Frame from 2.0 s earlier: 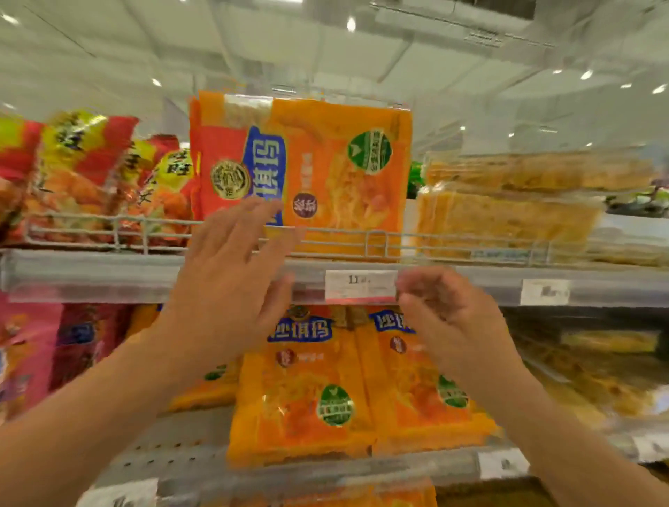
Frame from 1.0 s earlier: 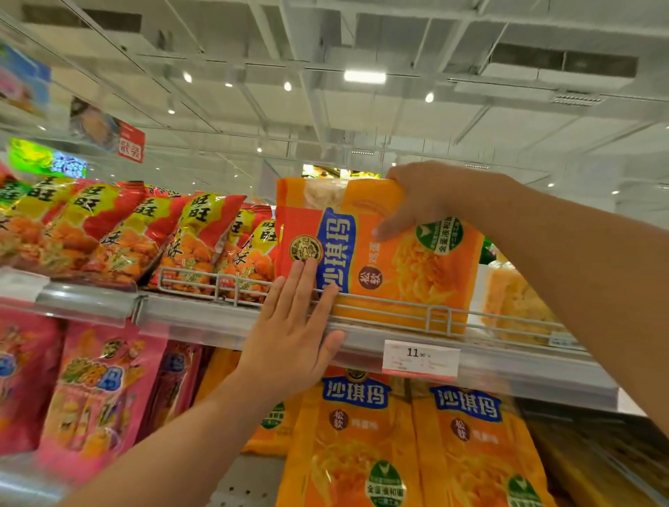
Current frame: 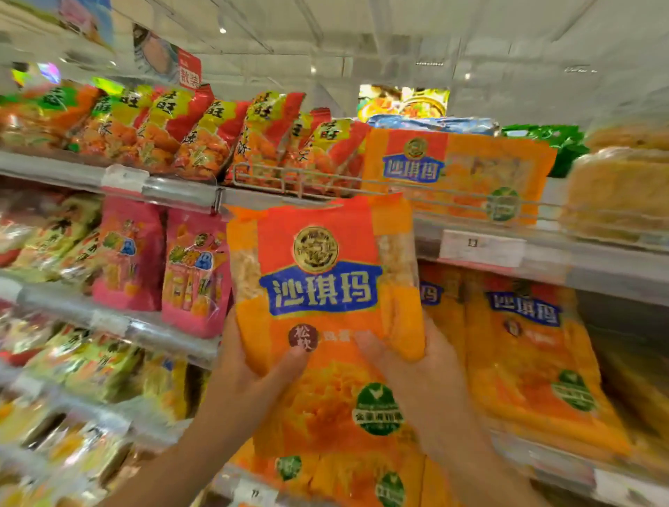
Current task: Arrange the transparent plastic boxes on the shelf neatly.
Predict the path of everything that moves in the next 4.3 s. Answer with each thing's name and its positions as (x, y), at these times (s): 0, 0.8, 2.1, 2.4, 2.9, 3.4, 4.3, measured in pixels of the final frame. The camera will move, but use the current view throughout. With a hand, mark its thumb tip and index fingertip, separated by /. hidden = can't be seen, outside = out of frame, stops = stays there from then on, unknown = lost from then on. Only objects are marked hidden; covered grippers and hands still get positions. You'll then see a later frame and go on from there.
large orange sachima bag: (329, 324) (312, 302) stops
left hand: (303, 356)/(268, 299) (266, 311)/(256, 268) (276, 316)/(254, 274) (291, 278)/(304, 259) (382, 205)/(375, 179) stops
right hand: (359, 338)/(377, 299) (322, 287)/(331, 285) (315, 304)/(332, 284) (330, 299)/(328, 280) (448, 214)/(463, 189) (452, 170)/(449, 165) (429, 152)/(435, 126)

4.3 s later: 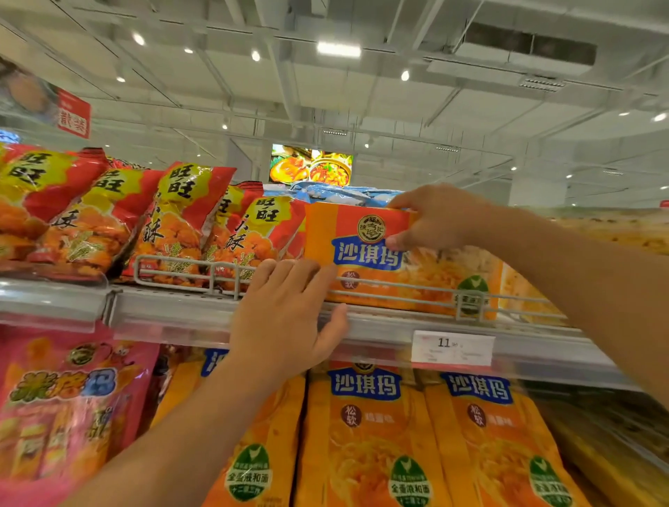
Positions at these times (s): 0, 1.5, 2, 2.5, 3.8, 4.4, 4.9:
rectangular orange sachima pack: (402, 261) (362, 251) stops
left hand: (341, 304)/(327, 272) (573, 378)/(579, 328) (629, 356)/(601, 305) (633, 352)/(593, 308) outside/(636, 307) outside outside
right hand: (381, 239)/(381, 211) outside outside outside outside outside outside

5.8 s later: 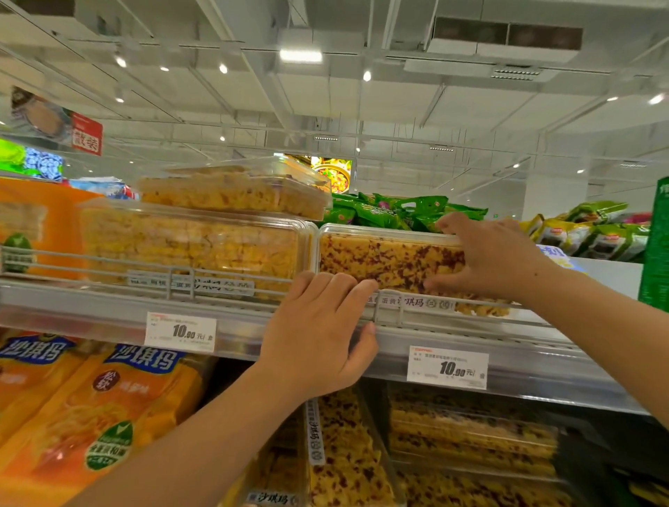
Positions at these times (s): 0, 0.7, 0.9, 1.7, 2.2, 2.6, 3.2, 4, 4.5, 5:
clear box of cranberry sachima: (235, 191) (235, 191) (235, 191) (235, 191) (235, 191) (302, 159) (422, 172) (430, 243) (419, 265) (423, 274)
left hand: (371, 324)/(366, 287) (372, 323)/(369, 287) (371, 322)/(368, 285) (373, 323)/(369, 286) (372, 323)/(369, 285) (370, 323)/(372, 281) (319, 195)/(304, 158) (352, 282)/(323, 215) (342, 291)/(309, 252) (385, 289)/(366, 219)
right hand: (422, 283)/(435, 223) (437, 247)/(429, 233) (436, 248)/(430, 230) (341, 139)/(349, 191) (295, 179)/(312, 217) (385, 152)/(392, 165) (559, 169)/(550, 155) (547, 241)/(544, 206) (531, 267)/(526, 234) (524, 276)/(519, 240)

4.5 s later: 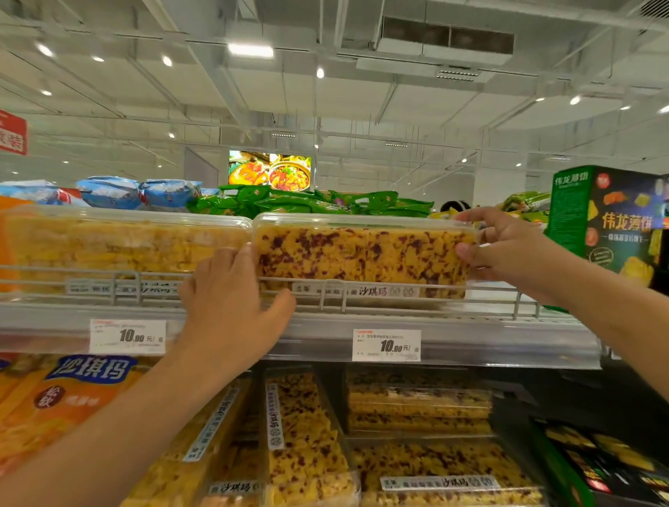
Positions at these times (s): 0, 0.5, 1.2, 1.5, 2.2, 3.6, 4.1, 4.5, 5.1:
clear box of cranberry sachima: (305, 439) (305, 439) (305, 439) (305, 439) (313, 435) (421, 431) (427, 436) (435, 435) (438, 438)
left hand: (288, 285)/(257, 251) (328, 281)/(308, 217) (298, 345)/(292, 299) (297, 346)/(292, 301) outside/(319, 460) (345, 457)/(333, 408) (334, 455)/(329, 407) (340, 454)/(333, 406) (350, 465)/(343, 413)
right hand: (455, 253)/(450, 225) (449, 262)/(445, 231) (402, 369)/(415, 315) (402, 374)/(417, 319) (341, 460)/(352, 453) (526, 464)/(499, 434) (536, 465)/(510, 430) (539, 461)/(512, 420) (522, 443)/(508, 377)

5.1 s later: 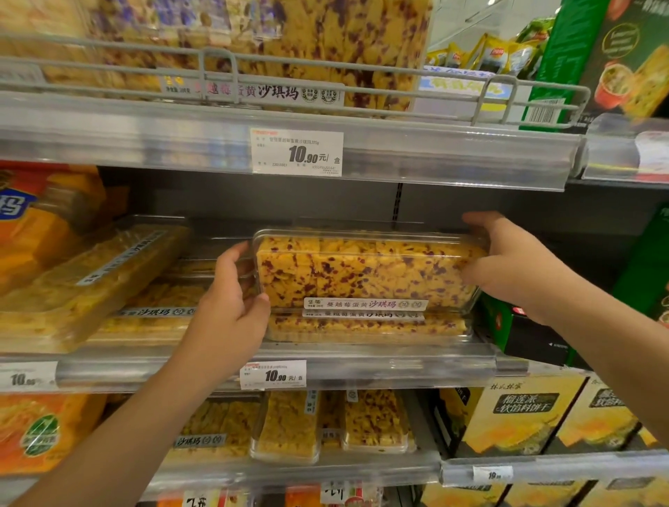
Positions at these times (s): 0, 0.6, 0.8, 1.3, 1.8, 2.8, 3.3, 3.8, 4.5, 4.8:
clear box of almond sachima: (92, 280) (92, 280) (92, 280) (92, 272) (166, 251) (145, 263) (126, 263) (119, 266) stops
left hand: (270, 293)/(259, 242) (86, 348)/(116, 337) outside/(46, 382) outside (1, 258)/(7, 222) outside outside (135, 444)/(168, 385) (215, 469)/(207, 403) (296, 442)/(266, 437)
right hand: (454, 275)/(457, 214) (179, 305)/(150, 265) (50, 339)/(21, 279) outside (183, 244)/(178, 177) (158, 270)/(163, 204) (148, 265)/(153, 196) (246, 425)/(230, 389) (367, 412)/(349, 359) (367, 409)/(349, 359)

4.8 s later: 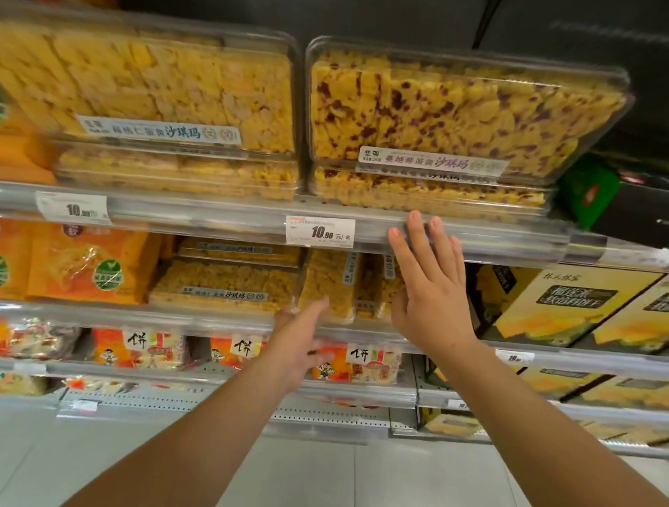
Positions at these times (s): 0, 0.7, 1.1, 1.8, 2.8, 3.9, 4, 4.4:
clear box of almond sachima: (329, 284) (310, 282) (247, 275) (212, 261) (215, 268) (198, 271) stops
left hand: (336, 301)/(306, 297) (294, 298)/(278, 298) (180, 293)/(176, 273) (135, 263)/(132, 236) (138, 273)/(126, 237) (318, 348)/(337, 333) (350, 346)/(367, 310) (395, 335)/(403, 295)
right hand: (412, 277)/(402, 223) (402, 282)/(399, 228) (320, 294)/(337, 258) (279, 268)/(295, 258) (282, 289)/(294, 262) (399, 328)/(394, 338) (423, 309)/(416, 321) (422, 308)/(415, 314)

